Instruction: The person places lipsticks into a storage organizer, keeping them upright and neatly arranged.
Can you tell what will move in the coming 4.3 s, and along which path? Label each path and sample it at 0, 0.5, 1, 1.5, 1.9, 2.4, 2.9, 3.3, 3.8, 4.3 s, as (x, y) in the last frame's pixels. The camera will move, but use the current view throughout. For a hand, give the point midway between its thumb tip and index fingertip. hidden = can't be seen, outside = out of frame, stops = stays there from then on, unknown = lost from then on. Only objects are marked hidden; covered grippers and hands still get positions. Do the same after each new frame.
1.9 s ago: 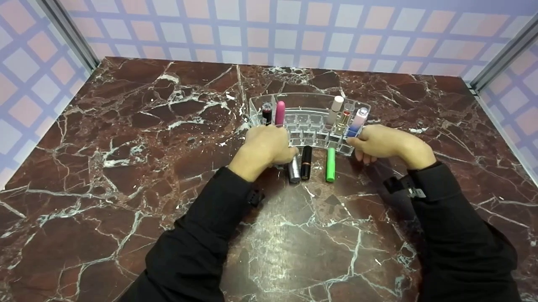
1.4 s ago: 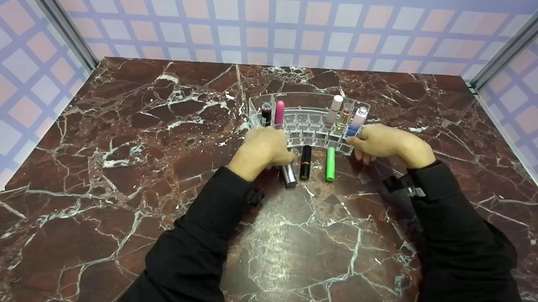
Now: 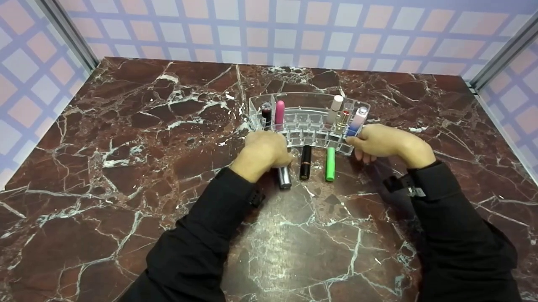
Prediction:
silver lipstick tube: (283, 175) (283, 175) (283, 175) (283, 175) (284, 176) (289, 163) (293, 151) (296, 140) (296, 110) (296, 106)
left hand: (281, 156) (281, 156) (281, 156) (282, 157) (282, 159) (283, 143) (290, 127) (290, 107) (293, 104) (294, 100)

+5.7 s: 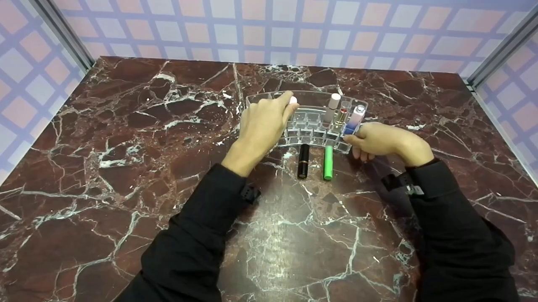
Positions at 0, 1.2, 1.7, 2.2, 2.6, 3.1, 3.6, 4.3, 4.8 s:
left hand: (292, 100) (291, 96) (290, 95) (288, 97) (286, 96) (269, 103) (255, 112) (255, 143) (261, 138)

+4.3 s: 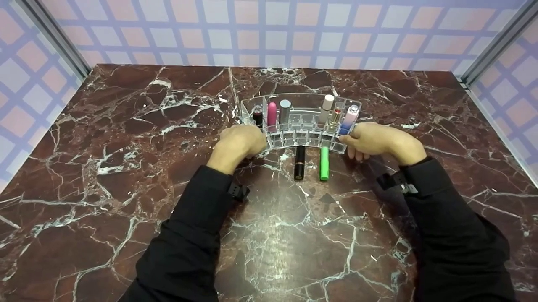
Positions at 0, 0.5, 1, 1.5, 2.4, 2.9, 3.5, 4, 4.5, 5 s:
right hand: (342, 145) (343, 145) (342, 145) (338, 147) (324, 158) (325, 161) (326, 159) (327, 160) (326, 160) (323, 157)

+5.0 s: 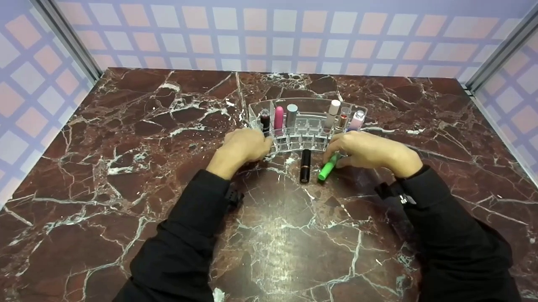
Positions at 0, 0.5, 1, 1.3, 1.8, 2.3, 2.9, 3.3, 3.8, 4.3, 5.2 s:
bright green lipstick tube: (328, 167) (321, 157) (317, 150) (313, 148) (308, 150) (308, 148) (309, 146) (308, 144) (308, 143) (309, 143) (315, 145)
left hand: (263, 141) (272, 142) (295, 149) (299, 155) (296, 157) (294, 153) (292, 153) (291, 150) (290, 151) (292, 156) (301, 165)
right hand: (329, 161) (322, 154) (320, 146) (319, 145) (314, 147) (316, 146) (318, 145) (319, 143) (319, 140) (320, 135) (319, 133)

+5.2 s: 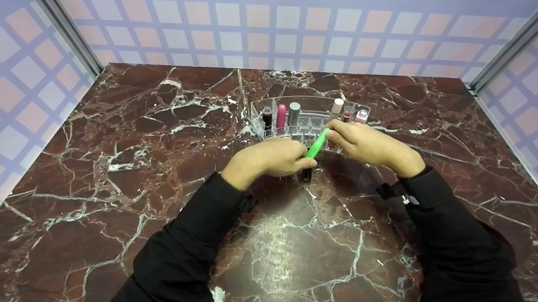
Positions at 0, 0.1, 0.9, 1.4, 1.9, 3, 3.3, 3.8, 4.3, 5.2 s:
bright green lipstick tube: (317, 144) (318, 145) (321, 147) (322, 145) (324, 145) (324, 147) (325, 148) (325, 148) (323, 149) (324, 134)
left hand: (303, 163) (305, 165) (312, 168) (313, 167) (317, 169) (318, 171) (319, 172) (320, 172) (316, 172) (301, 161)
right hand: (322, 131) (322, 131) (321, 133) (324, 131) (323, 131) (322, 132) (322, 132) (320, 133) (321, 132) (326, 120)

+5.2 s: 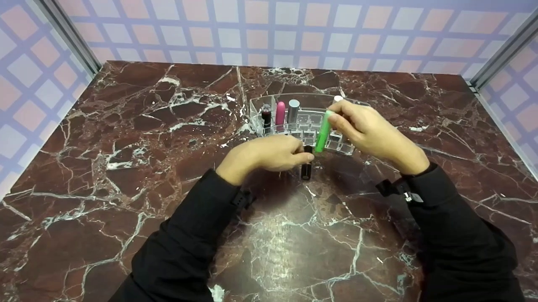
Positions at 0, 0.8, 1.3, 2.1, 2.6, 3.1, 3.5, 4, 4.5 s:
bright green lipstick tube: (324, 132) (329, 109) (323, 111) (320, 116) stops
left hand: (301, 159) (262, 138) stops
right hand: (325, 117) (331, 96) (324, 101) (322, 106) (324, 104) (323, 105) (325, 101) (349, 82) (352, 100)

